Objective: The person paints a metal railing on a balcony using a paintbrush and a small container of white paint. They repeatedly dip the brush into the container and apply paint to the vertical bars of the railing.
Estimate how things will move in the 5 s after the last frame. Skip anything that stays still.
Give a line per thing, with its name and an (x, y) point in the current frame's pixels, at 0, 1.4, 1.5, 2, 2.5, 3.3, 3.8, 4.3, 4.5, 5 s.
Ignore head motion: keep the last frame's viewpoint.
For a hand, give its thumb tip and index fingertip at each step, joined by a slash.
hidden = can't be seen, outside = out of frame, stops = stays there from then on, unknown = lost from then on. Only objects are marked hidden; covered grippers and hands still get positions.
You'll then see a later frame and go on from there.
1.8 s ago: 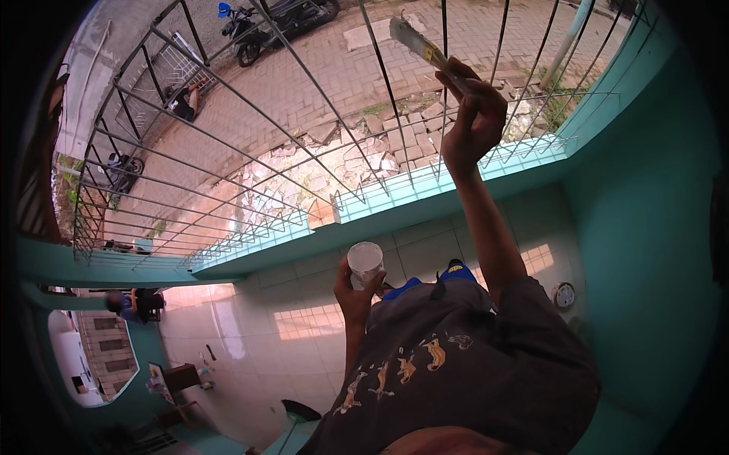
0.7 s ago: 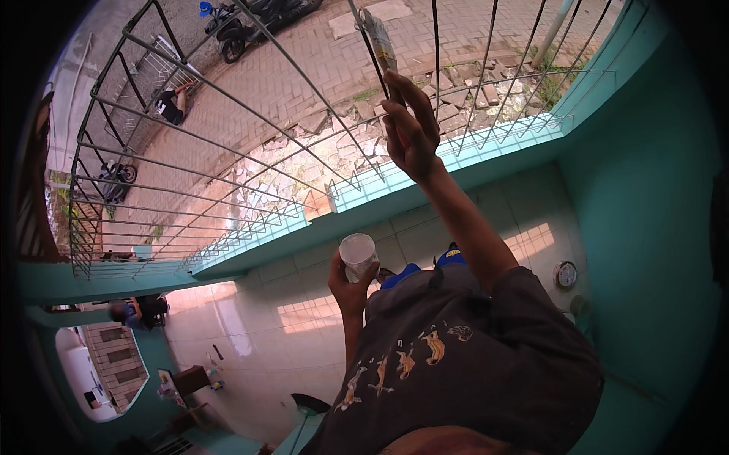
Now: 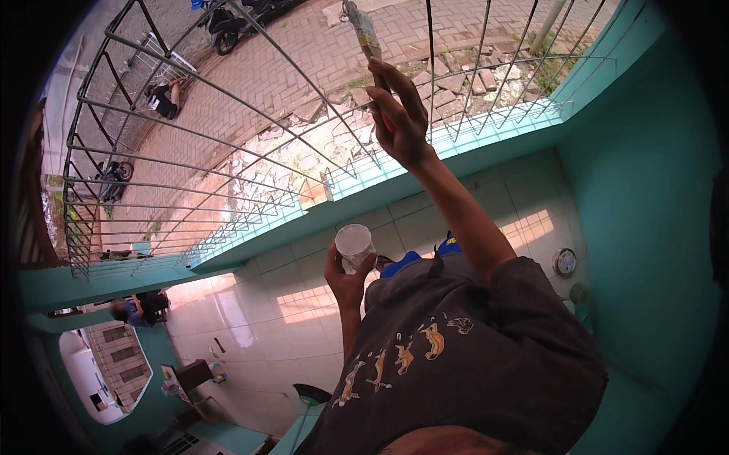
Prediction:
paintbrush with red-tipped handle: (375, 59) (412, 61) (412, 61) (416, 69) (415, 84) (419, 94) (416, 89) (419, 100) (417, 106) (408, 99)
right hand: (363, 101)/(369, 90) (439, 90)/(438, 72) (445, 91)/(441, 71) (452, 94)/(447, 76) (448, 108)/(444, 93) (439, 112)/(438, 101) (437, 106)/(435, 96) (439, 116)/(435, 106) (438, 126)/(436, 116) (419, 120)/(419, 110)

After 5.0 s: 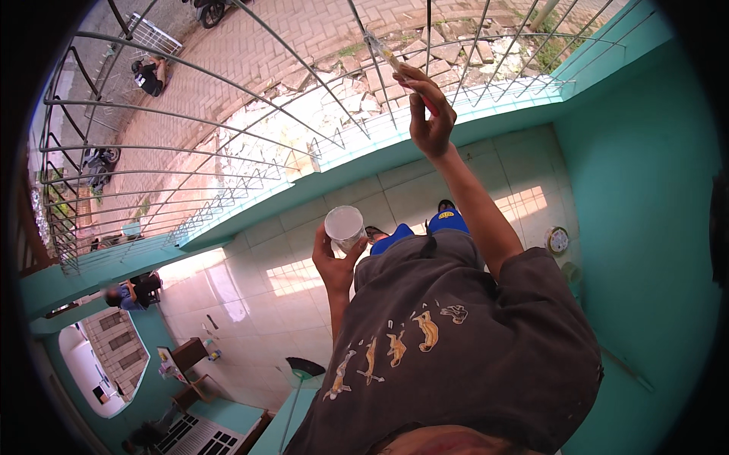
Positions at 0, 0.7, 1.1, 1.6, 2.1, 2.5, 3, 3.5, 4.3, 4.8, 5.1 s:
paintbrush with red-tipped handle: (399, 68) (388, 83) (385, 78) (384, 60) (369, 66) (378, 75) (383, 88) (384, 95) (401, 69) (399, 33) (394, 32)
right hand: (410, 91)/(411, 80) (384, 120)/(389, 113) (376, 117)/(381, 110) (375, 97)/(378, 88) (359, 108)/(359, 102) (366, 114)/(369, 106) (377, 122)/(380, 114) (380, 128)/(380, 122) (422, 89)/(415, 80) (428, 60)/(421, 49) (419, 57)/(412, 46)

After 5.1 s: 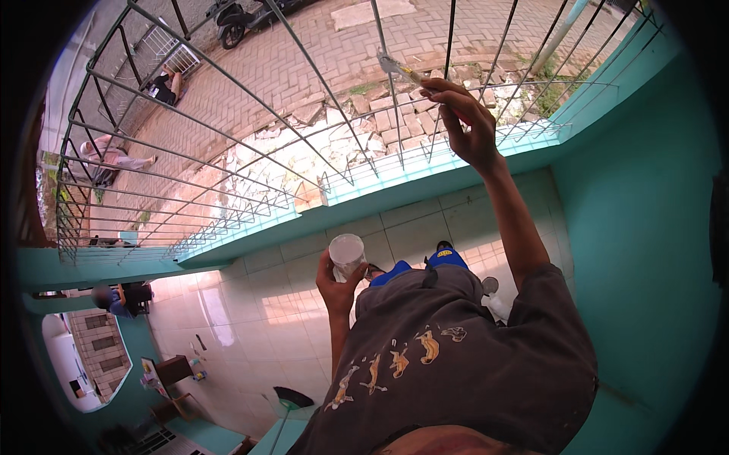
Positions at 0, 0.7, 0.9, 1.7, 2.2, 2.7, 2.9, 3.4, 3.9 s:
paintbrush with red-tipped handle: (420, 80) (408, 86) (392, 116) (427, 41) (419, 16) outside outside (389, 3) (390, 22)
right hand: (439, 104)/(435, 94) (410, 123)/(412, 114) (396, 153)/(401, 147) (445, 70)/(446, 56) (459, 47)/(448, 30) (482, 17)/outside (455, 30)/(458, 11) (373, 60)/(389, 46) (393, 64)/(403, 47)

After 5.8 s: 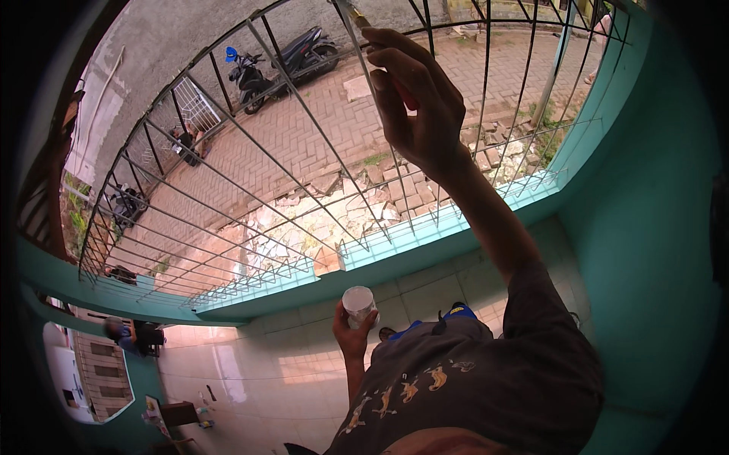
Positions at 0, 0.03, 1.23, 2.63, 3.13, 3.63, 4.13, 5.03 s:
paintbrush with red-tipped handle: (366, 27) (371, 19) (357, 28) hidden (441, 52) (426, 49) (459, 62) (426, 65)
right hand: (358, 72)/(368, 52) (363, 68)/(373, 48) (366, 73)/(370, 58) outside (482, 62)/(470, 51) (474, 60)/(466, 50) (500, 77)/(489, 65) (429, 108)/(426, 100)

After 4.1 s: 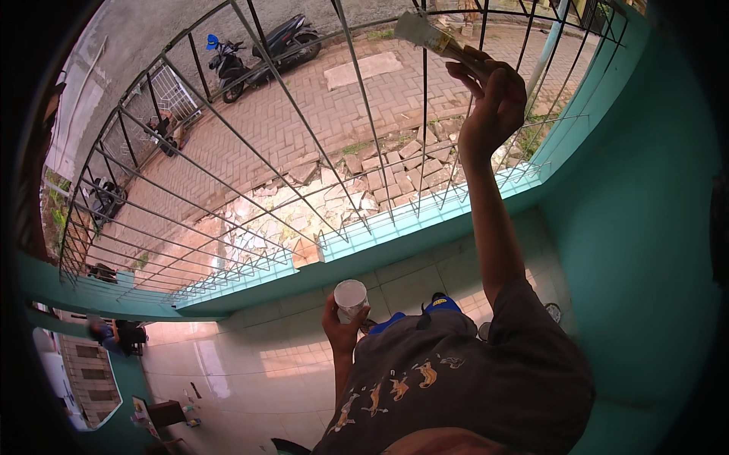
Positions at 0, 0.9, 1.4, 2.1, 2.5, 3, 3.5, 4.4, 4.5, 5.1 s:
paintbrush with red-tipped handle: (453, 50) (418, 52) (414, 62) (442, 56) (443, 42) (439, 27) (438, 30) (407, 40) (404, 30) (430, 36)
right hand: (496, 68)/(485, 55) (419, 97)/(417, 88) (419, 109)/(412, 101) (466, 79)/(467, 67) (457, 48)/(468, 43) (462, 29)/(470, 26) (461, 33)/(468, 27) (420, 35)/(427, 32) (423, 30)/(430, 26) (476, 43)/(475, 38)

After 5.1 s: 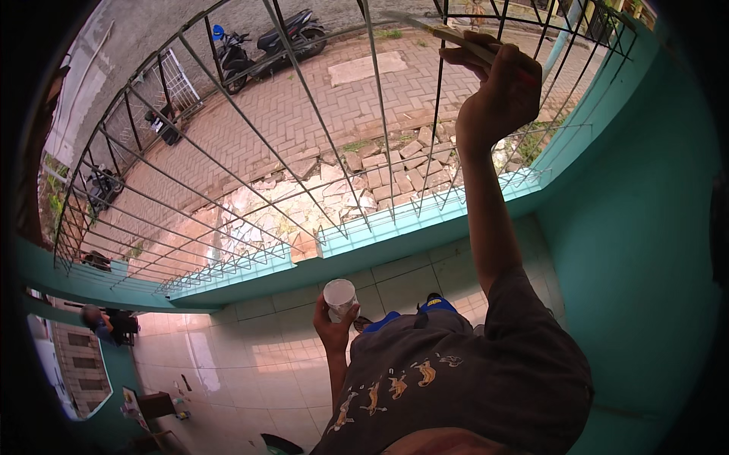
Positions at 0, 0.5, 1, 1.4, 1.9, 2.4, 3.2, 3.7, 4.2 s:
paintbrush with red-tipped handle: (453, 38) (462, 50) (476, 1) outside outside outside outside outside outside
right hand: (498, 49)/(496, 43) (511, 81)/(501, 69) (536, 32)/(526, 20) outside outside (506, 3)/outside outside outside outside

